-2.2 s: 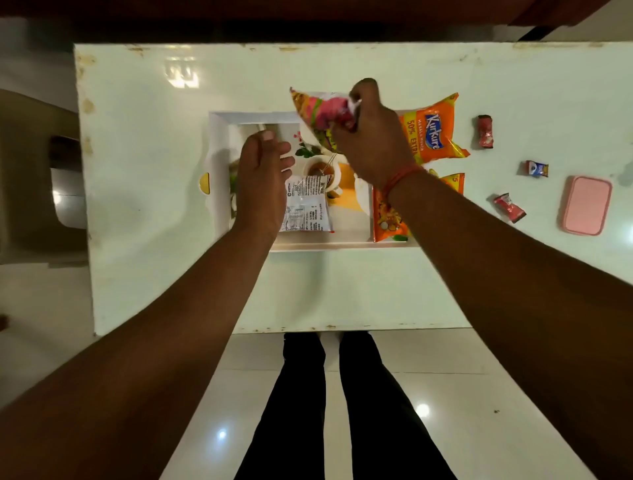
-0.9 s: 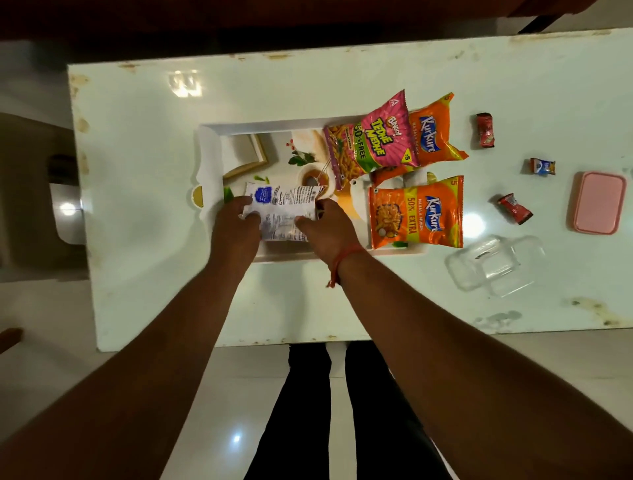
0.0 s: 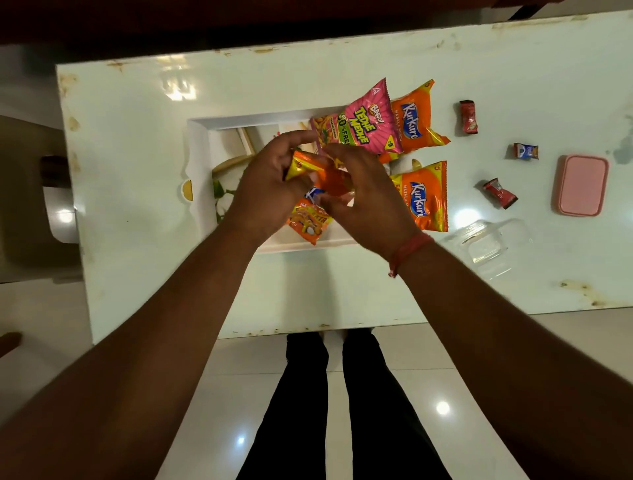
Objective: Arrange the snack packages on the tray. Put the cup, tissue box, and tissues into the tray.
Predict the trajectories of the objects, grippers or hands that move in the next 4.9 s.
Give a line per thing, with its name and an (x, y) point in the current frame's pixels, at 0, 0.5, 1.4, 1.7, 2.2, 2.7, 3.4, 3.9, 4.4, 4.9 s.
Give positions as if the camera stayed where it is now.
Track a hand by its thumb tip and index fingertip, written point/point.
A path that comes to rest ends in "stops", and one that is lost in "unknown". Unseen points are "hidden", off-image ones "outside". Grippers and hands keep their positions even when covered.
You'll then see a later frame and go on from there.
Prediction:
orange Kurkure snack packet: (315, 196) (333, 193) (364, 200) (366, 202) (372, 201) (382, 208) stops
white mug with red flowers: hidden hidden hidden hidden hidden outside outside outside outside (134, 70)
white mug with red flowers: hidden hidden hidden hidden hidden hidden outside outside outside (173, 153)
left hand: (314, 177)/(316, 136) (293, 185)/(305, 191) (359, 207)/(348, 190) (358, 214)/(339, 197) (333, 210)/(306, 184) (234, 201)/(215, 164) outside outside outside (87, 108)/(63, 27)
right hand: (321, 193)/(324, 160) (360, 182)/(361, 183) (395, 186)/(405, 168) (396, 194)/(418, 160) (359, 206)/(368, 173) (262, 217)/(271, 173) outside outside outside (138, 177)/(143, 116)

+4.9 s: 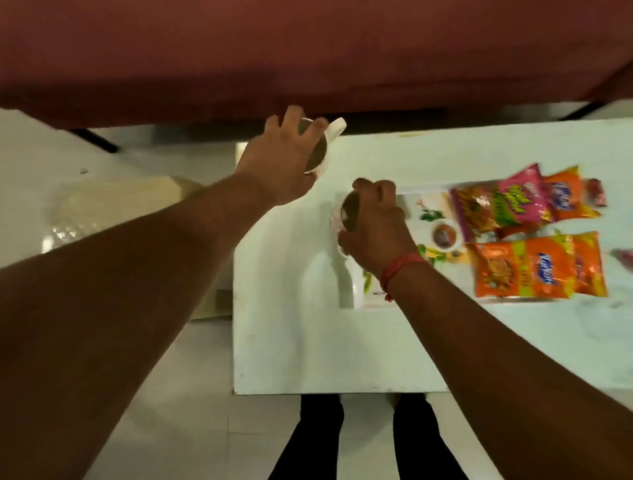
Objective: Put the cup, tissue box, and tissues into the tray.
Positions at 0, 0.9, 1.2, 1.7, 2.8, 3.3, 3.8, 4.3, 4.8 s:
white mug with red flowers: (309, 148) (424, 200) (427, 202) (434, 199) (445, 203) stops
white mug with red flowers: (352, 216) (449, 260) (448, 258) (446, 258) (453, 263) stops
brown wooden tissue holder: hidden hidden hidden hidden hidden (126, 275) (258, 278) (392, 241) (391, 234)
left hand: (312, 180)/(318, 125) (437, 229)/(471, 191) (437, 228)/(470, 190) (438, 229)/(476, 180) (174, 222)/(156, 187) (69, 272)/(99, 264) (233, 289)/(235, 267) (393, 245)/(392, 230) (391, 232)/(386, 222)
right hand: (343, 236)/(355, 188) (437, 281)/(466, 236) (436, 274)/(471, 236) (436, 272)/(471, 233) (198, 265)/(215, 225) (107, 304)/(116, 269) (249, 306)/(248, 272) (385, 268)/(392, 240) (388, 263)/(406, 226)

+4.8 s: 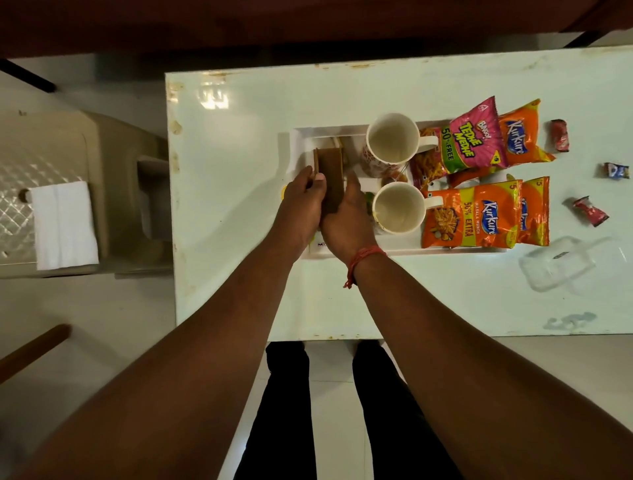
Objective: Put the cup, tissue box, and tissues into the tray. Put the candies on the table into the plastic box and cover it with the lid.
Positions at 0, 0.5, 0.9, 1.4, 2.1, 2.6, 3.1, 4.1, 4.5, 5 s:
white folded tissues: (64, 226) (64, 226) (64, 226) (90, 212) (292, 169) (331, 194) (333, 178) stops
left hand: (319, 175)/(319, 165) (160, 192)/(159, 182) (42, 241)/(34, 232) (84, 214)/(87, 206) (309, 163)/(290, 155) (330, 147)/(326, 137) (329, 147)/(313, 122) (270, 154)/(294, 177) (265, 153)/(295, 178) (282, 155)/(289, 176)
right hand: (319, 210)/(343, 170) (201, 240)/(206, 193) (78, 239)/(93, 212) (111, 219)/(123, 207) (307, 228)/(302, 195) (332, 217)/(342, 199) (316, 219)/(339, 198) (588, 135)/(518, 174) (580, 131)/(506, 169) (589, 135)/(518, 168)

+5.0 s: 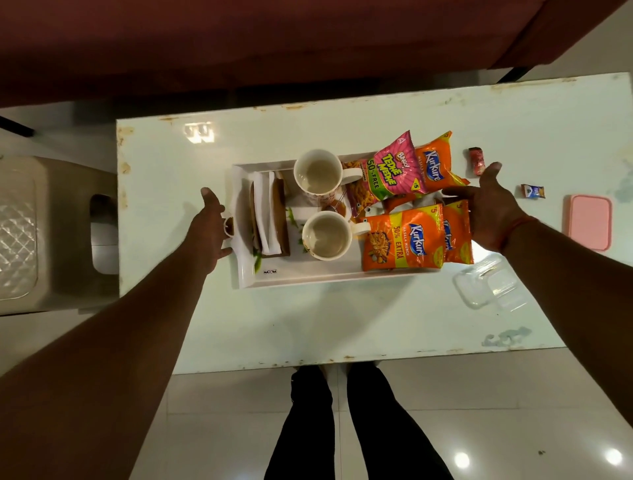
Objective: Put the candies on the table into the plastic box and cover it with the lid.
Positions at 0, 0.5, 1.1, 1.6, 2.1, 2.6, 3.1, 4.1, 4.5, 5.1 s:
red wrapped candy: (476, 161) (476, 161) (496, 172) (514, 182) (550, 263) (537, 272) (537, 272) hidden hidden hidden
red wrapped candy: hidden hidden (521, 224) (546, 252) (538, 264) (530, 277) (530, 277) hidden hidden hidden
blue wrapped candy: (533, 192) (533, 192) (533, 192) (533, 192) (538, 192) (549, 218) (527, 288) hidden hidden hidden
pink plastic lid: (590, 222) (590, 222) (590, 222) (590, 222) (590, 222) (590, 222) (586, 220) (512, 283) (508, 288) (506, 288)
left hand: (213, 191)/(228, 209) (381, 162)/(365, 124) (486, 180)/(502, 158) (511, 186)/(503, 167) (540, 271)/(533, 253) (532, 238)/(527, 217) (528, 235)/(529, 219) (527, 259)/(528, 249) (517, 267)/(519, 256) (513, 271)/(518, 252)
right hand: (490, 163)/(440, 193) (504, 213)/(501, 222) (514, 226)/(520, 209) (535, 255)/(535, 248) (553, 201)/(554, 176) (554, 223)/(556, 219) (588, 237)/(618, 219) (552, 295)/(548, 285) (546, 303)/(567, 290) (539, 301)/(573, 285)

